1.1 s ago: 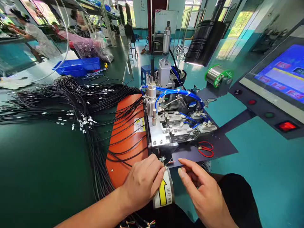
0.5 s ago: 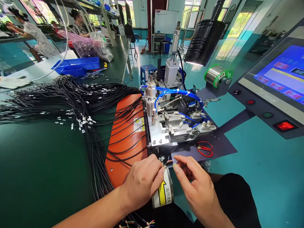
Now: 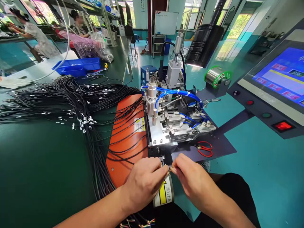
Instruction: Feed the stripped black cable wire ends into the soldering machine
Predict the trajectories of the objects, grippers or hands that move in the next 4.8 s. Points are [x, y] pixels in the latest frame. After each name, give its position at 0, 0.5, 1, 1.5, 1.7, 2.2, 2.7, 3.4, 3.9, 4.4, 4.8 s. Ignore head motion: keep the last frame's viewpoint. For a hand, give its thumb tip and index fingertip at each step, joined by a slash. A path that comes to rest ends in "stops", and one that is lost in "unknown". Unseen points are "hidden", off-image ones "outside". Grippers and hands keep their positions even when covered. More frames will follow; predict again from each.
black cable with stripped colored wire ends: [169, 168] [166, 162] [167, 163] [165, 162] [165, 162] [166, 162] [166, 163] [166, 163] [162, 159] [160, 157] [159, 157]
left hand: [166, 173]/[168, 172] [163, 167]/[163, 172] [163, 167]/[162, 171] [163, 166]/[161, 172] [162, 166]/[160, 172] [163, 166]/[163, 169] [163, 166]/[162, 171] [162, 167]/[162, 172] [156, 169]/[164, 165] [153, 164]/[160, 161] [152, 163]/[159, 160]
right hand: [174, 166]/[175, 175] [178, 166]/[174, 160] [174, 166]/[171, 162] [176, 172]/[169, 162] [173, 180]/[166, 164] [178, 162]/[173, 162] [173, 159]/[172, 168] [171, 158]/[170, 164] [168, 155]/[166, 161] [167, 153]/[165, 159] [166, 152]/[164, 158]

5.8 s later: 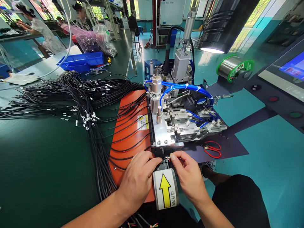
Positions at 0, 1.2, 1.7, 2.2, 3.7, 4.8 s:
right hand: [172, 155]/[169, 160] [171, 154]/[170, 162] [169, 160]/[168, 169] [172, 159]/[172, 167] [171, 155]/[171, 163] [175, 165]/[174, 172]

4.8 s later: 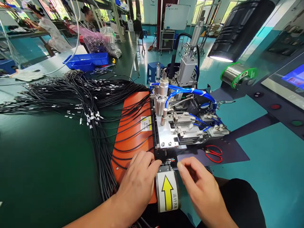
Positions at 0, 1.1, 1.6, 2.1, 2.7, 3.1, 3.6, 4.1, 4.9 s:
black cable with stripped colored wire ends: [164, 161] [137, 159] [137, 159] hidden hidden hidden hidden hidden hidden
black cable with stripped colored wire ends: hidden [119, 191] [131, 175] [172, 172] [171, 165] stops
left hand: [154, 169]/[161, 166] [97, 184]/[115, 179] [118, 163]/[123, 166] [170, 179]/[170, 176] [168, 173]/[168, 178] [168, 174]/[164, 183] [169, 174]/[165, 181] [168, 173]/[164, 180] [168, 173]/[166, 178]

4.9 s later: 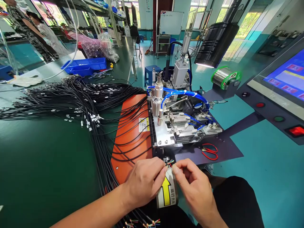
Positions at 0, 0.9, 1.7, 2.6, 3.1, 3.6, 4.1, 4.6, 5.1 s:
black cable with stripped colored wire ends: [168, 164] [168, 164] [168, 163] [167, 163] [168, 163] [167, 158] stops
left hand: [165, 170]/[164, 175] [166, 169]/[165, 174] [165, 169]/[164, 174] [165, 168]/[163, 175] [166, 169]/[166, 171] [155, 168]/[167, 162] stops
right hand: [173, 168]/[173, 173] [174, 159]/[173, 167] [171, 163]/[171, 167] [170, 162]/[169, 167] [173, 159]/[171, 167] [172, 154]/[171, 161] stops

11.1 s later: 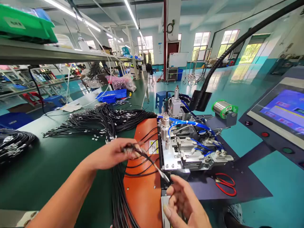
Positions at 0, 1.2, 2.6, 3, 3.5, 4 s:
bunch of black cables with metal connectors: [133, 149] [111, 155] [114, 151] [115, 151] [116, 151] [117, 152]
left hand: [138, 153]/[138, 155] [119, 149]/[124, 150] [122, 147]/[127, 150] [124, 152]/[130, 149] [125, 150]/[131, 154] [125, 150]/[133, 151]

